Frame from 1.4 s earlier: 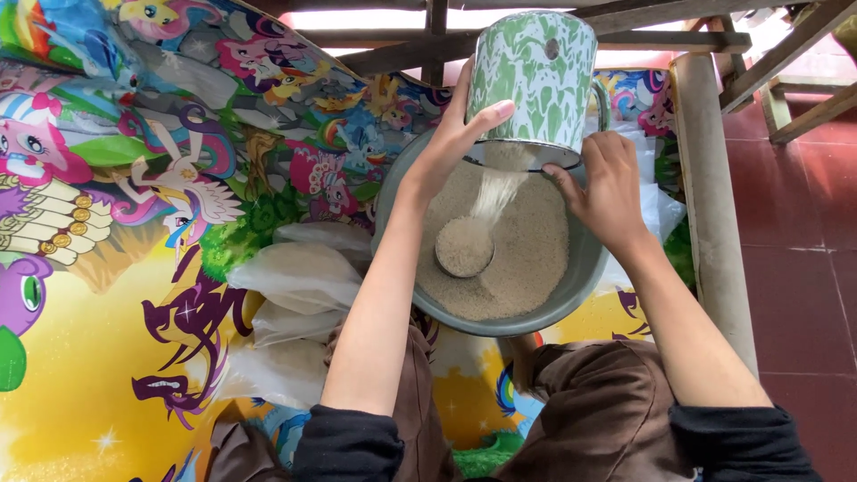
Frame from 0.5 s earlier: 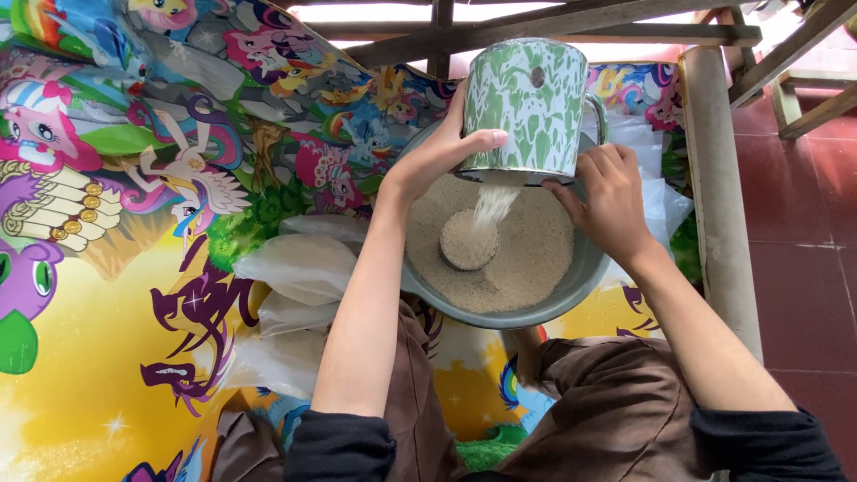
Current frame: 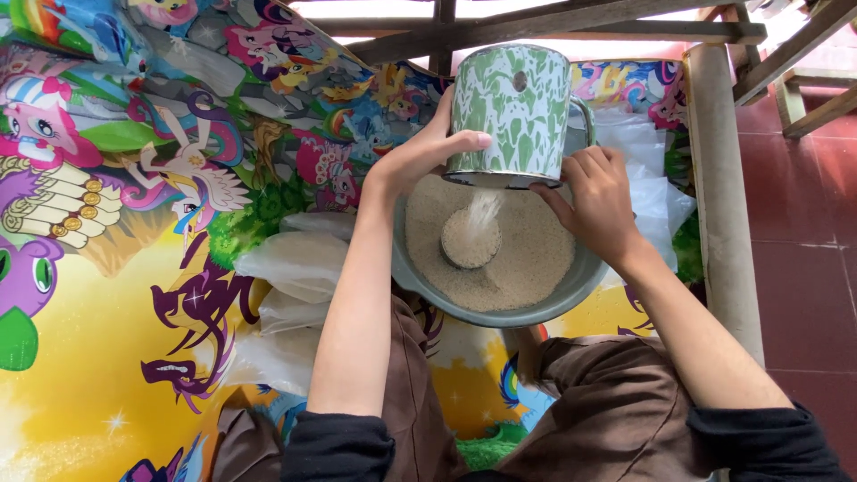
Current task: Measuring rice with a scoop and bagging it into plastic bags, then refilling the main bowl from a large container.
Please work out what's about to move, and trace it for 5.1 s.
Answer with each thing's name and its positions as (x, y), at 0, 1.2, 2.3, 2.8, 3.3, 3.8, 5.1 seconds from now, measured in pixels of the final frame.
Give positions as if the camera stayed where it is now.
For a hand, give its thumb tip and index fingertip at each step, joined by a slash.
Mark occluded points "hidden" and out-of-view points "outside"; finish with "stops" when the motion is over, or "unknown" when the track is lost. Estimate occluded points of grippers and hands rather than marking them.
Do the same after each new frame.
green and white marbled enamel mug: (509, 115) (529, 139) (516, 154) (515, 130) (497, 147) (513, 136) (671, 168)
left hand: (485, 142)/(471, 73) (515, 152)/(482, 99) (502, 173)/(475, 114) (499, 148)/(476, 85) (476, 161)/(460, 103) (490, 154)/(479, 73) (527, 203)/(511, 184)
right hand: (535, 184)/(559, 180) (553, 203)/(576, 196) (548, 216)/(565, 203) (544, 194)/(554, 178) (534, 206)/(542, 193) (548, 185)/(552, 179) (667, 198)/(673, 219)

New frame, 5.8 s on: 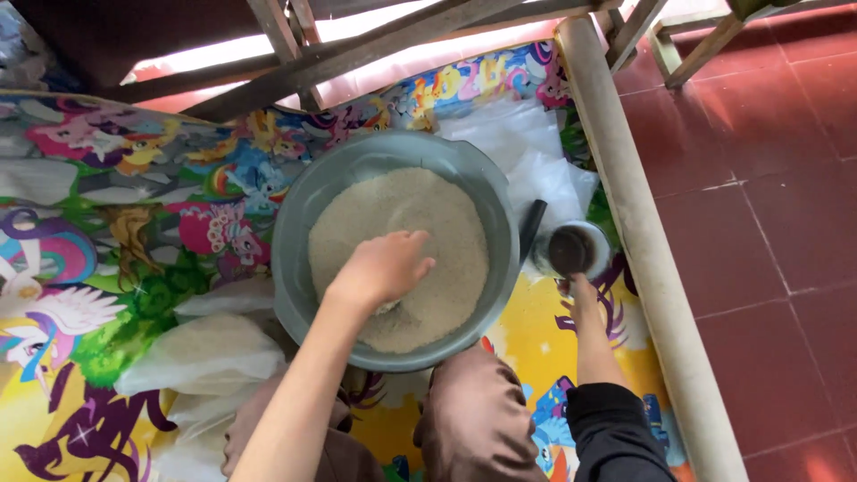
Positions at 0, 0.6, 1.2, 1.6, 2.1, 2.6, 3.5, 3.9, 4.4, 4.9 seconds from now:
dark gray pipe: (530, 229) (530, 229) (522, 232) (560, 220) (350, 251) (340, 225) (330, 242) (324, 248) (326, 260) (324, 265)
left hand: (426, 260)/(419, 236) (432, 254)/(433, 234) (428, 257)/(428, 239) (415, 231)/(416, 208) (294, 243)/(320, 204) (330, 242)/(329, 219) (332, 253)/(330, 233) (329, 253)/(326, 236) (325, 240)/(319, 244) (322, 239)/(317, 243)
right hand: (570, 269)/(568, 275) (510, 264)/(518, 259) (504, 274)/(515, 284) (534, 280)/(541, 275) (449, 227)/(438, 205) (432, 188)/(427, 177) (429, 219)/(422, 198) (422, 207)/(418, 198) (420, 218)/(411, 207) (420, 221)/(409, 210)

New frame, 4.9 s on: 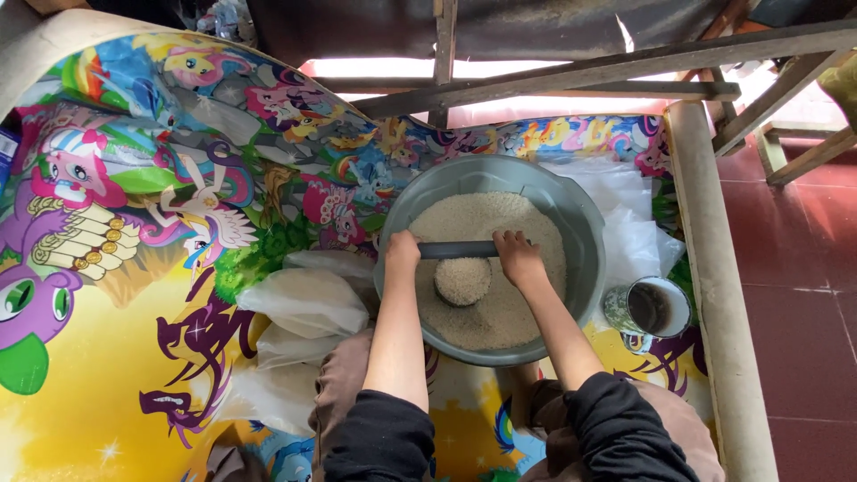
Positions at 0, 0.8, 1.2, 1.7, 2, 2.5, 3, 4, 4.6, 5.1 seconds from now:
dark gray pipe: (458, 249) (459, 258) (459, 257) (461, 263) (464, 274) stops
left hand: (418, 243)/(410, 245) (413, 251)/(412, 258) (414, 247)/(411, 255) (411, 265)/(410, 259) (416, 288)/(414, 266) (417, 304)/(414, 268) (419, 307)/(418, 266) (423, 313)/(417, 267) (428, 314)/(416, 266) (425, 308)/(415, 266)
right hand: (509, 249)/(500, 237) (510, 253)/(503, 245) (509, 253)/(503, 243) (511, 256)/(506, 250) (512, 270)/(509, 262) (516, 283)/(511, 267) (520, 292)/(513, 269) (519, 289)/(506, 261) (520, 284)/(510, 264) (518, 284)/(512, 269)

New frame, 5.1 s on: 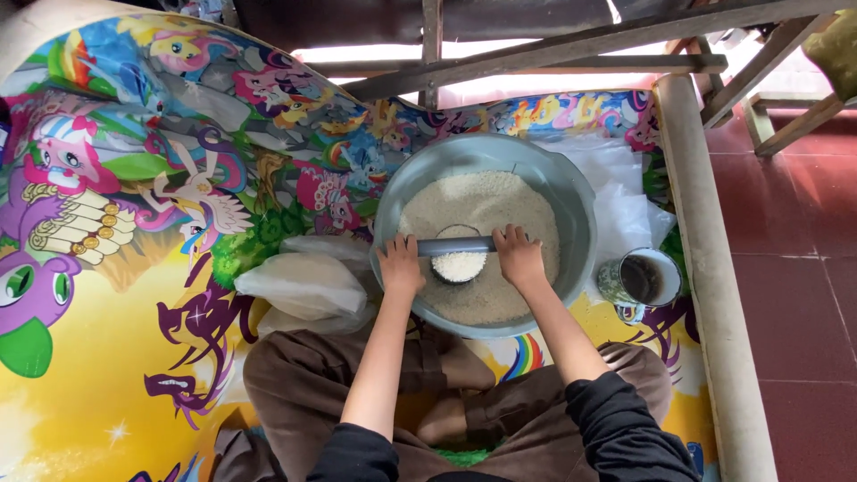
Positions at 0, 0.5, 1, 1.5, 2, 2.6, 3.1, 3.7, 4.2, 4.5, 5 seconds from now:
dark gray pipe: (457, 245) (456, 249) (456, 249) (455, 252) (458, 262) stops
left hand: (419, 277)/(408, 237) (413, 263)/(409, 239) (410, 264)/(407, 240) (401, 264)/(406, 250) (400, 266)/(404, 264) (404, 268)/(406, 267) (405, 262)/(409, 256) (402, 270)/(408, 245) (403, 268)/(408, 244) (404, 268)/(409, 249) (406, 276)/(412, 265)
right hand: (507, 249)/(501, 235) (506, 247)/(500, 232) (506, 254)/(502, 233) (505, 261)/(503, 236) (505, 271)/(500, 243) (508, 270)/(497, 245) (507, 268)/(500, 236) (504, 267)/(501, 241) (504, 266)/(502, 247) (504, 267)/(501, 250) (508, 279)/(502, 256)

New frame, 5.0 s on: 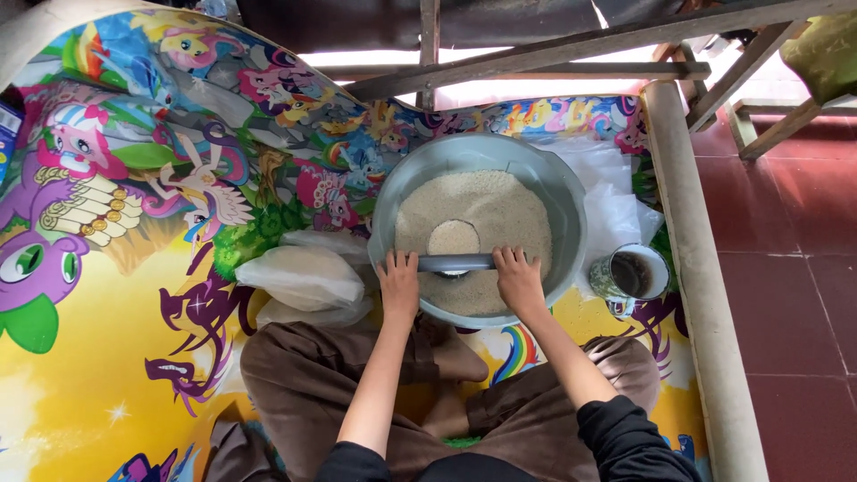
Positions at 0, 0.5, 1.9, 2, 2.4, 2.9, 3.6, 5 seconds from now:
dark gray pipe: (457, 262) (462, 279) (640, 301) (638, 296) (649, 299) stops
translucent plastic bag: (617, 217) (617, 217) (617, 217) (617, 217) (617, 217) (610, 203) (607, 212) (617, 176)
left hand: (406, 269)/(412, 258) (408, 272)/(415, 271) (425, 292)/(422, 286) (425, 292)/(421, 288) (422, 291)/(417, 291) stops
right hand: (505, 273)/(499, 250) (500, 286)/(502, 268) (646, 337)/(667, 335) (646, 323)/(665, 318) (566, 318)/(572, 310) (564, 301)/(570, 295) (576, 301)/(578, 300) (620, 205)/(618, 200)

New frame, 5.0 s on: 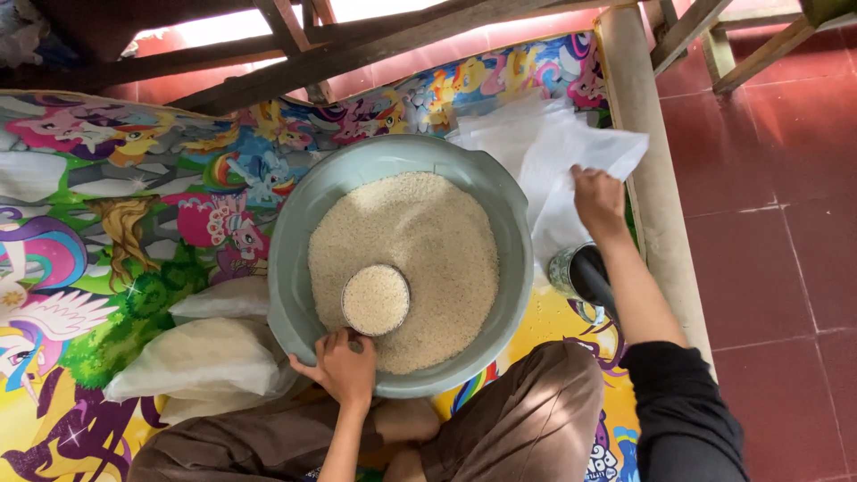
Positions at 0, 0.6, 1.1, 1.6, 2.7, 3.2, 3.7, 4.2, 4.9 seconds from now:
translucent plastic bag: (573, 177) (641, 134) (549, 213) (476, 228) (463, 460) (522, 481) (557, 384) (440, 366) (418, 337)
left hand: (359, 338)/(353, 339) (364, 333)/(358, 332) (372, 324)/(336, 301) (299, 343)/(312, 357) outside outside (414, 454)/(412, 422) (340, 413)/(355, 388) (340, 420)/(356, 383)
right hand: (583, 179)/(581, 172) (738, 190)/(738, 175) (734, 308)/(691, 305) (621, 299)/(608, 305) outside/(499, 476) outside outside (535, 417)/(544, 412) (546, 370)/(540, 350)

